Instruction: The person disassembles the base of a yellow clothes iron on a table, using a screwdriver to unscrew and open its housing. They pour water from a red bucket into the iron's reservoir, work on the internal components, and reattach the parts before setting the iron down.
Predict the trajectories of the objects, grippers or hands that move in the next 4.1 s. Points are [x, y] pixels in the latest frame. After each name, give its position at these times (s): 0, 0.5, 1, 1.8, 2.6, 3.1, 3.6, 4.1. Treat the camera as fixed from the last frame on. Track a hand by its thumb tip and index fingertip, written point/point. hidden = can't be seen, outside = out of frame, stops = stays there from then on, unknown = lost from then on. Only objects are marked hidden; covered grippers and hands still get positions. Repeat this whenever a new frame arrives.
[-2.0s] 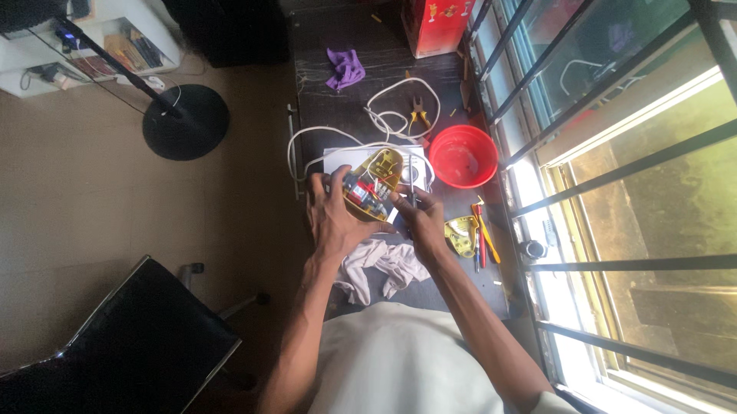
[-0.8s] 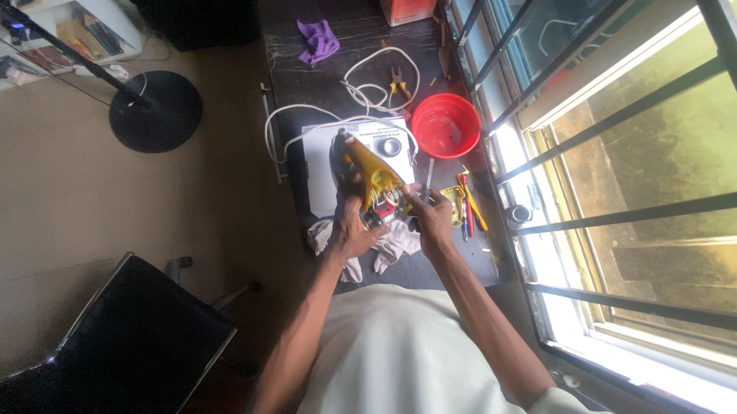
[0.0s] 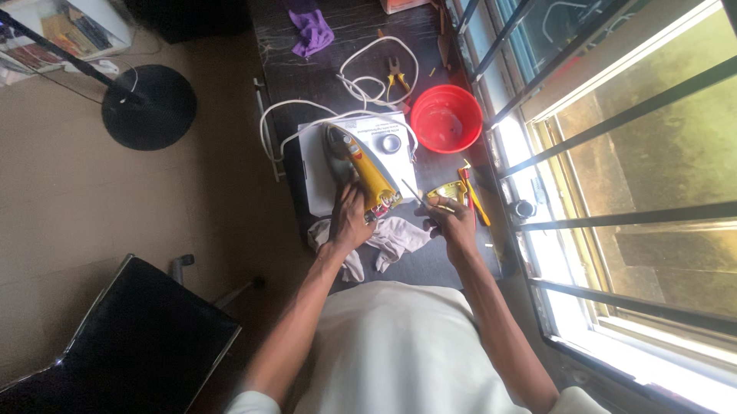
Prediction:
yellow clothes iron: [362, 169] [362, 173] [371, 181] [370, 182] [367, 181] [365, 180] stops
black-handled screwdriver: [421, 201] [419, 213] [417, 231] [414, 234] [410, 240] [410, 238] stops
left hand: [375, 222]/[363, 186] [389, 213]/[377, 195] [386, 198]/[390, 197] [384, 197]/[385, 193] [381, 199]/[383, 194] [380, 198]/[381, 195] [380, 198]/[382, 193] [381, 190]/[381, 191]
right hand: [431, 209]/[429, 203] [427, 215]/[422, 217] [423, 234]/[418, 237] [420, 233]/[411, 240] [419, 236]/[403, 244] [419, 234]/[403, 243] [419, 235]/[403, 242] [410, 232]/[403, 239]

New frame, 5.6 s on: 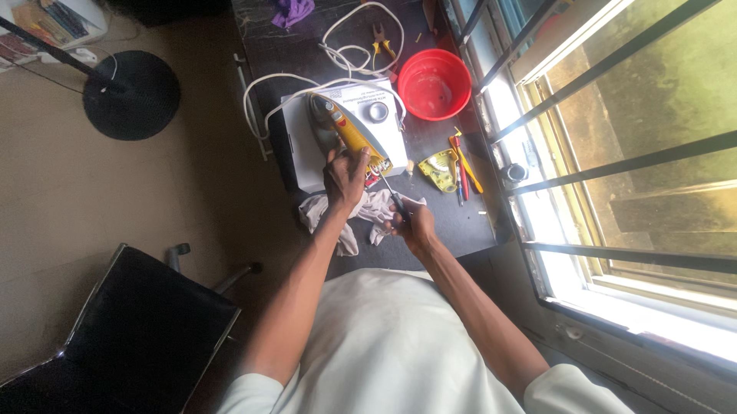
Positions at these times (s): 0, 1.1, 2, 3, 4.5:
yellow clothes iron: [347, 135] [343, 136] [334, 139] [359, 144] [359, 147]
left hand: [366, 149]/[366, 158] [364, 152]/[365, 158] [355, 159]/[355, 166] [375, 152]/[373, 158] [386, 176]/[371, 159]
right hand: [404, 196]/[390, 203] [400, 209]/[403, 196] [392, 212]/[395, 199] [410, 203]/[403, 200] [408, 204]/[409, 191]

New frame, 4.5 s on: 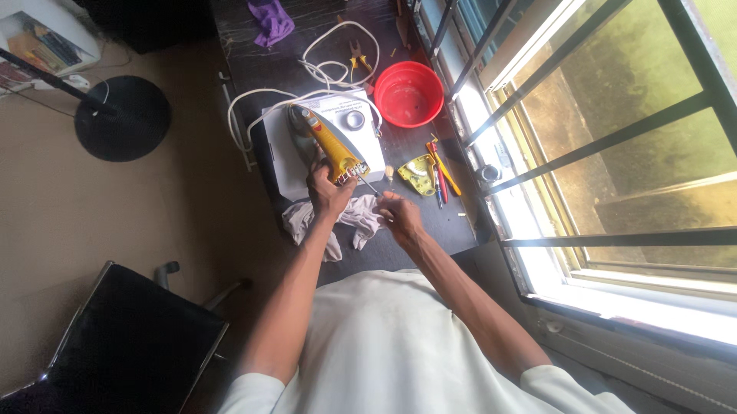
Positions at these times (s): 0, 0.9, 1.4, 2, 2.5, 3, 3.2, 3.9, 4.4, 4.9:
black-handled screwdriver: [380, 197] [377, 199] [379, 198] [376, 199] [382, 201] [421, 202] [426, 201] [418, 196] [415, 198] [398, 188]
right hand: [382, 201]/[383, 189] [377, 203]/[377, 197] [380, 201]/[379, 200] [376, 204]/[375, 203] [383, 207]/[381, 205] [424, 190]/[419, 193] [428, 190]/[421, 192] [413, 193]/[413, 192] [410, 198]/[412, 196] [397, 191]/[394, 185]

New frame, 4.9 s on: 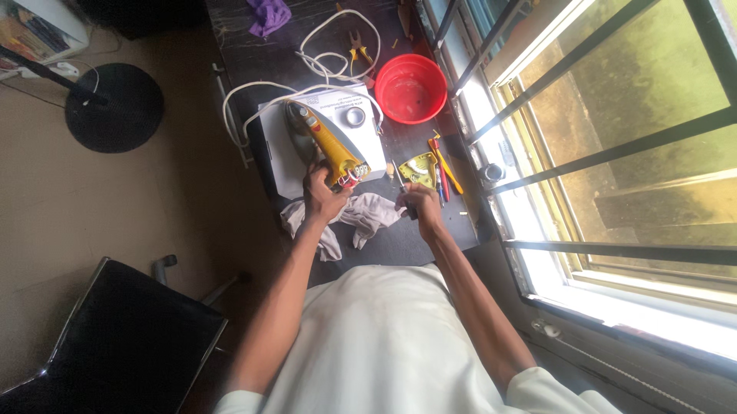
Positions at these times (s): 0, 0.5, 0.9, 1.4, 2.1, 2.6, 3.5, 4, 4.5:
yellow clothes iron: [327, 144] [322, 144] [321, 143] [320, 141] [320, 139] [318, 136] [330, 193] [350, 201] [355, 198]
black-handled screwdriver: [404, 191] [383, 174] [384, 177] [372, 191] [388, 172] [370, 172] [383, 167] [400, 178] [404, 176]
left hand: [353, 183]/[341, 166] [342, 182]/[334, 162] [343, 179]/[334, 157] [332, 181]/[331, 162] [329, 180]/[327, 162] [342, 166]/[335, 155] [315, 164]/[319, 174] [340, 166]/[352, 173] [351, 168]/[356, 174]
right hand: [403, 194]/[400, 187] [356, 172]/[363, 175] [357, 176]/[364, 179] [371, 181]/[363, 189] [374, 176]/[369, 170] [362, 159]/[361, 175] [362, 166]/[370, 186] [382, 179]/[386, 195] [391, 181]/[387, 187]

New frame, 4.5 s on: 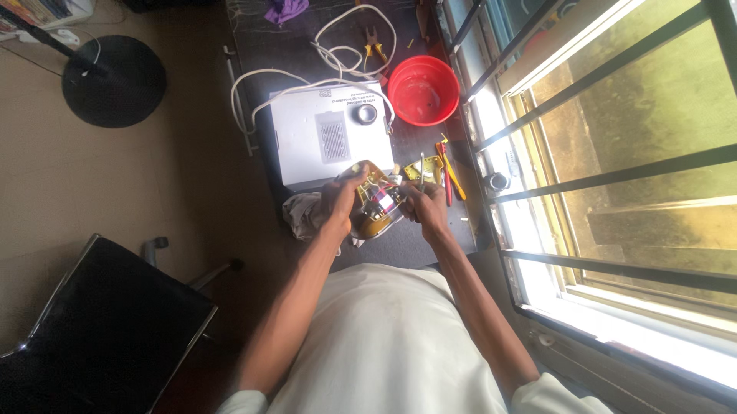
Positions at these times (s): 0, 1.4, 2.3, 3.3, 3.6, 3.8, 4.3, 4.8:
yellow clothes iron: [370, 200] [348, 186] [333, 138] [322, 133] [320, 133] [318, 133] stops
black-handled screwdriver: [420, 182] [407, 211] [404, 180] hidden hidden hidden hidden hidden
left hand: [368, 170]/[371, 176] [377, 183]/[378, 195] [353, 164]/[344, 168] [349, 152]/[345, 159] [349, 152]/[338, 167] [347, 152]/[340, 163] stops
right hand: [406, 186]/[402, 191] [405, 200]/[391, 195] [396, 180]/[402, 169] [348, 179]/[353, 172] [347, 179]/[352, 173] [344, 179]/[351, 169] [341, 177]/[345, 169] [341, 177]/[345, 167]

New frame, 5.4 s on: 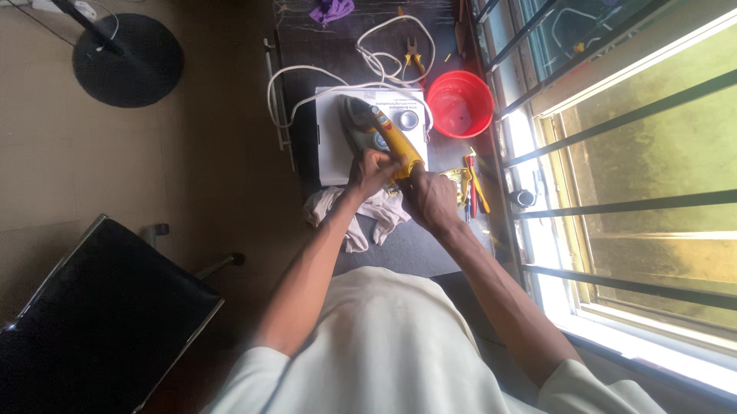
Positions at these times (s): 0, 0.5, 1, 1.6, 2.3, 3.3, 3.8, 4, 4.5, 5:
yellow clothes iron: [383, 138] [388, 140] [388, 139] [387, 139] [386, 139] [394, 147] [396, 149] [396, 150] [393, 153] [398, 147]
left hand: [412, 159]/[396, 172] [410, 152]/[396, 168] [409, 152]/[397, 172] [413, 143]/[390, 158] [413, 147]/[393, 167] [416, 155]/[401, 176] [420, 157]/[410, 178] [420, 159]/[405, 181] [415, 163]/[390, 186] [416, 158]/[402, 180]
right hand: [400, 182]/[417, 180] [416, 196]/[400, 173] [409, 189]/[401, 177] [404, 187]/[406, 161] [413, 193]/[408, 161] [414, 193]/[418, 166] [419, 205]/[425, 170] [412, 196]/[428, 179] [408, 197]/[425, 186] [411, 212]/[415, 189]

